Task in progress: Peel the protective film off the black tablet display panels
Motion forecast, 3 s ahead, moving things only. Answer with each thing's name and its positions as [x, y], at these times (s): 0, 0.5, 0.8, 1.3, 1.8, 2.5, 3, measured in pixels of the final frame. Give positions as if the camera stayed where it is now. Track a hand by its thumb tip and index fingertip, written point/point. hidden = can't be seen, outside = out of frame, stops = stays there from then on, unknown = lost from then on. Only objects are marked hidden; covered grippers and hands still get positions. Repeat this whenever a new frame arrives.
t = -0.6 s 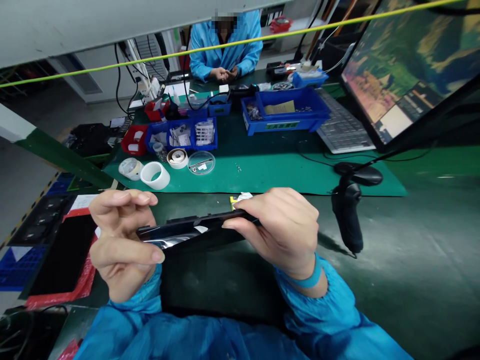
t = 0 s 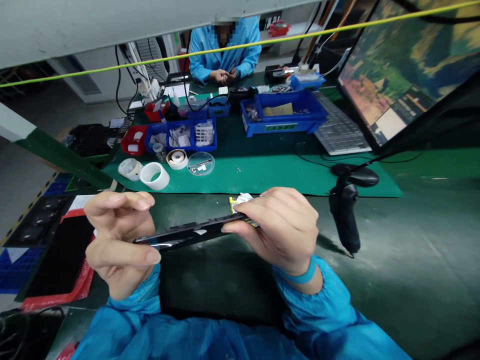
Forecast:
black tablet display panel: [203, 232] [201, 223] [201, 222] [201, 233] [189, 239] [194, 237] [199, 235]
left hand: [158, 246]/[151, 262] [183, 230]/[186, 223] [186, 230]/[192, 222] [187, 248]/[199, 234] [181, 258]/[189, 241] [194, 247]/[196, 239] [198, 242]/[198, 232]
right hand: [223, 225]/[235, 214] [220, 219]/[235, 212] [210, 221]/[216, 211] [205, 230]/[220, 230] [192, 243]/[199, 232] [206, 241]/[194, 231] [209, 239]/[198, 230]

